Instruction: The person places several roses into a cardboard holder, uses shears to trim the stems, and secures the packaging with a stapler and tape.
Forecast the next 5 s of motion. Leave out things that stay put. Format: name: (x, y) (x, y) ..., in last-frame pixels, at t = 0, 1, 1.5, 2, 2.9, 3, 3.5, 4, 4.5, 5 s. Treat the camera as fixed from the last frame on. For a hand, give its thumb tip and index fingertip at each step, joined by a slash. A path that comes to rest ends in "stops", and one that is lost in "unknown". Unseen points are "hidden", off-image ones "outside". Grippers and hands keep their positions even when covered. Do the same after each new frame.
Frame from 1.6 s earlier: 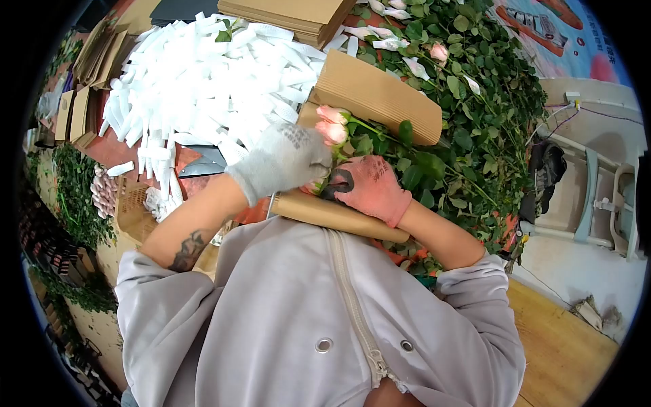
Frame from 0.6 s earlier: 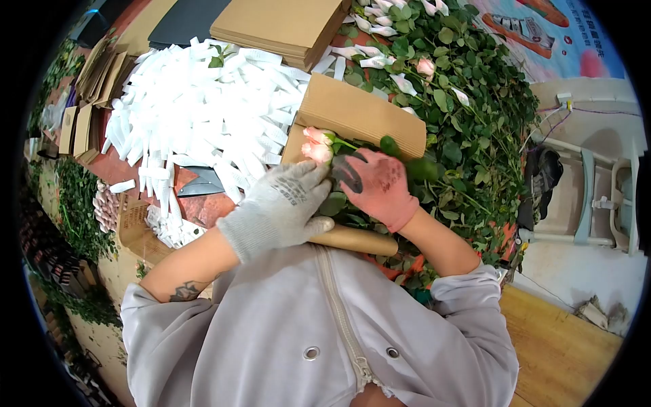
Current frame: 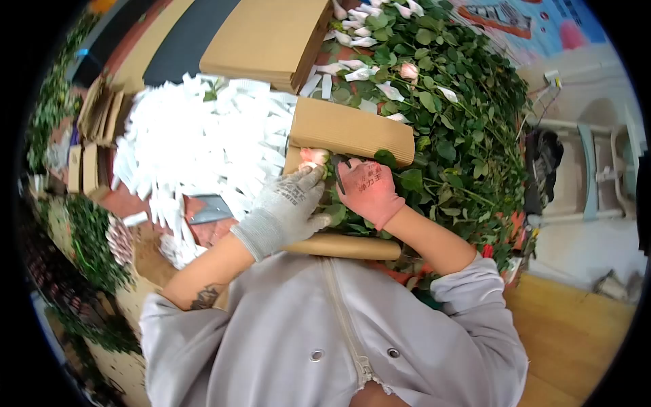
black plier stapler: (211, 210) (211, 210) (211, 210) (211, 210) (211, 210) (235, 217) (205, 201) (252, 127) (253, 129) (185, 238)
corrugated cardboard wrapper: (346, 168) (346, 210) (338, 182) (341, 185) (337, 180) (337, 181) (339, 185) (345, 182) stops
left hand: (324, 213)/(318, 181) (304, 258)/(300, 232) (255, 220)/(255, 197) (132, 172)/(129, 165) (220, 219)/(202, 195) (224, 239)/(239, 220) (216, 208)/(202, 166) (245, 141)/(228, 100) (248, 131)/(228, 106) (217, 254)/(223, 242)
right hand: (342, 186)/(349, 174) (368, 252)/(356, 220) (336, 213)/(324, 190) (347, 217)/(337, 181) (336, 215)/(334, 177) (337, 216)/(335, 178) (329, 209)/(318, 186) (325, 206)/(319, 183) (323, 217)/(323, 182) (332, 214)/(333, 175)

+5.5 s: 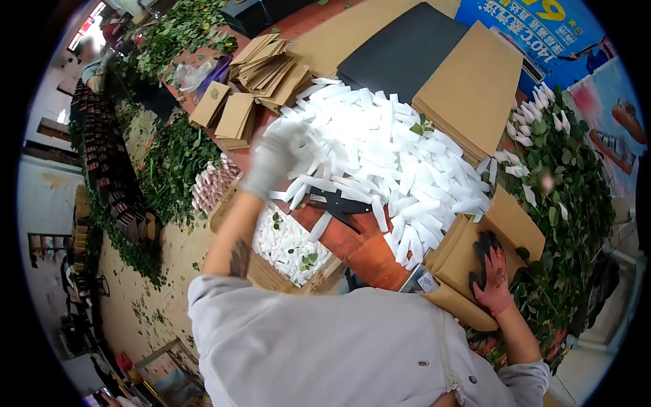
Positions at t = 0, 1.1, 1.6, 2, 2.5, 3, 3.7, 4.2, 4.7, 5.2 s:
corrugated cardboard wrapper: (480, 256) (488, 267) (491, 257) (499, 263) stops
bunch of roses in foam nets: hidden hidden hidden hidden hidden hidden (568, 221) (617, 263) (584, 222) (626, 286)
bare pink rose: (546, 182) (546, 182) (546, 182) (546, 182) (546, 185) (570, 171) (562, 190) (555, 205) stops
rosebud in white foam net: (564, 212) (564, 212) (564, 212) (564, 212) (604, 234) (597, 191) stops
left hand: (308, 150)/(304, 136) (453, 304)/(442, 296) (470, 309)/(480, 283) (551, 257)/(563, 244) (538, 200)/(540, 189) (575, 160)/(573, 155) (565, 174)/(570, 166) (538, 205)/(544, 194) (596, 212)/(595, 211) (535, 230)/(536, 216)
right hand: (473, 286)/(484, 256) (501, 277)/(496, 277) (513, 283)/(517, 270) (571, 226)/(572, 226) (606, 262)/(611, 252) (602, 223)/(606, 215) (570, 236)/(573, 228) (613, 271)/(622, 267) (587, 237)/(590, 225) unknown

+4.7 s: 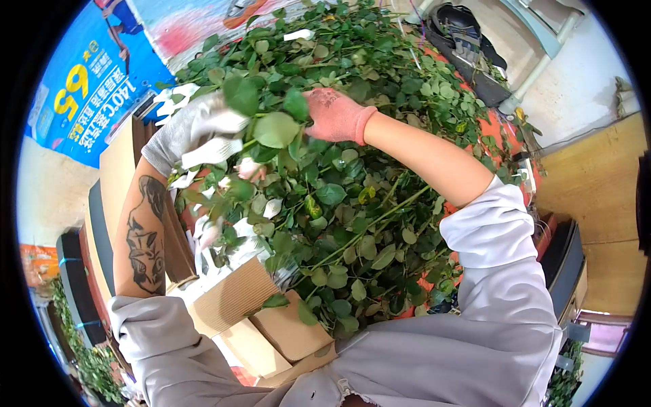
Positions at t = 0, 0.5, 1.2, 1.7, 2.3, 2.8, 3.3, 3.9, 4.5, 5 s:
bunch of roses in foam nets: (280, 127) (470, 8) (293, 135) (526, 6) (460, 6) (462, 28) (497, 58) (468, 62) (242, 161) (503, 14)
left hand: (233, 133)/(243, 121) (281, 208)/(271, 191) (253, 145)/(265, 143) (237, 218)/(228, 208) (219, 229)/(224, 219) (243, 138)/(236, 106) (228, 113)/(224, 91) (261, 214)/(256, 206) (206, 202)/(213, 178) (257, 238)/(239, 190)
right hand: (308, 123)/(299, 100) (498, 7)/(494, 3) (328, 135)/(322, 117) (544, 13)/(545, 9) (477, 12)/outside (478, 46)/(475, 19) (502, 70)/(505, 51) (470, 75)/(472, 48) (278, 150)/(260, 135) (540, 6)/outside

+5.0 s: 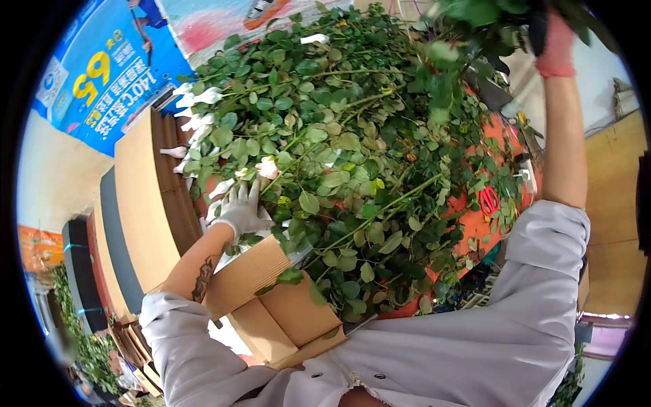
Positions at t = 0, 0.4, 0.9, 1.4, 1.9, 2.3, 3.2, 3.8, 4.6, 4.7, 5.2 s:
bunch of roses in foam nets: (498, 20) (553, 63) (536, 64) (528, 69) (529, 71) (528, 72) (476, 68) (475, 75) (483, 104) (498, 118) (531, 203)
long-stemmed rose in foam net: hidden hidden hidden hidden hidden (260, 161) (252, 139) (235, 155) (100, 175) (150, 214) (313, 297)
bare pink rose: (267, 168) (250, 134) (260, 164) (243, 195) stops
left hand: (270, 223)/(255, 178) (233, 153)/(241, 143) (249, 201)/(258, 179) (247, 162)/(244, 128) (284, 202)/(292, 165) (241, 167)/(236, 165) (205, 207)/(206, 198) (180, 247)/(195, 220) (92, 271)/(105, 253) (145, 313)/(153, 289) (272, 344)/(266, 321)
right hand: (531, 11)/outside (563, 70)/(568, 55) (559, 76)/(569, 63) (520, 78)/(521, 71) (519, 81)/(519, 73) (521, 83)/(521, 73) (460, 85)/(453, 72) (476, 90)/(469, 77) (509, 95)/(507, 80) (527, 106)/(527, 89) (572, 229)/(580, 188)

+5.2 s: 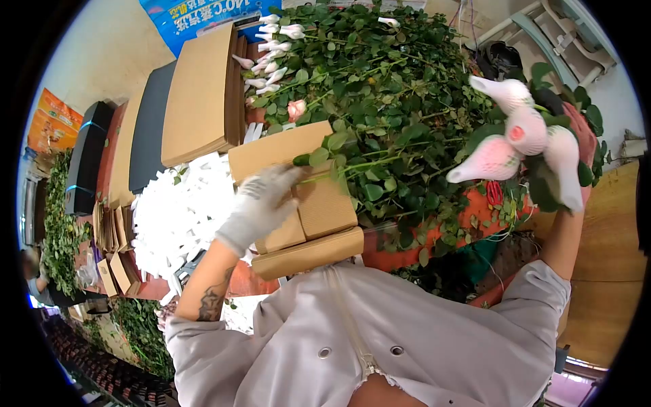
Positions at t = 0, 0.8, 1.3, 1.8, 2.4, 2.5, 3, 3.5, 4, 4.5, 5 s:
bunch of roses in foam nets: (529, 142) (313, 164) (317, 142) (324, 209) (306, 211) (303, 213) (306, 211) (315, 207) stops
long-stemmed rose in foam net: (351, 168) (301, 202) (301, 202) hidden hidden hidden hidden hidden hidden hidden hidden
left hand: (295, 202)/(302, 175) (255, 234)/(251, 212) (253, 228)/(241, 206) (247, 218)/(252, 192) (252, 242)/(242, 217) (247, 242)/(242, 226) (261, 244)/(255, 217) (310, 236)/(305, 218) (291, 238)/(289, 227) (259, 242)/(258, 233) (250, 263)/(252, 243)
right hand: (555, 133)/(554, 104) (329, 154)/(316, 141) (347, 139)/(321, 123) (360, 203)/(322, 177) (341, 213)/(322, 183) (345, 218)/(324, 187) (336, 196)/(322, 167) (412, 117)/(402, 93) (502, 104)/(507, 90) (606, 137)/(607, 135) (379, 204)/(340, 185)

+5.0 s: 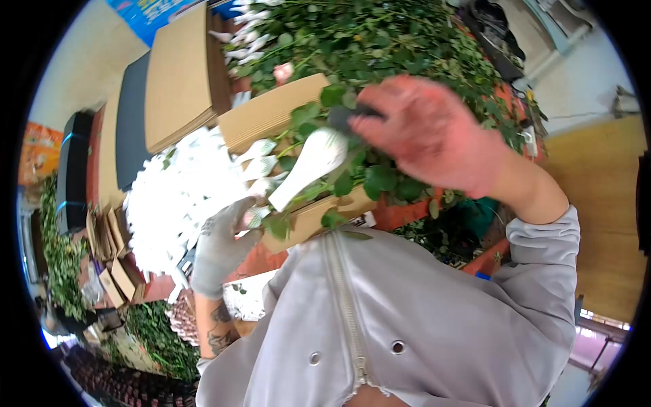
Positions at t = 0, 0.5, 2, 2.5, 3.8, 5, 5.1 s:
bunch of roses in foam nets: (310, 173) (301, 170) (300, 168) (304, 167) (296, 156) (306, 163) (305, 162)
left hand: (258, 232)/(257, 209) (266, 229)/(258, 202) (260, 217)/(251, 201) (262, 219)/(263, 207) (287, 226)/(278, 207) (200, 220)/(198, 211) (233, 219)/(232, 204)
right hand: (399, 139)/(355, 120) (309, 171)/(305, 166) (290, 159)/(273, 133) (306, 202)/(297, 193) (297, 194)/(278, 171) (304, 186)/(300, 181) (300, 184)/(297, 181)

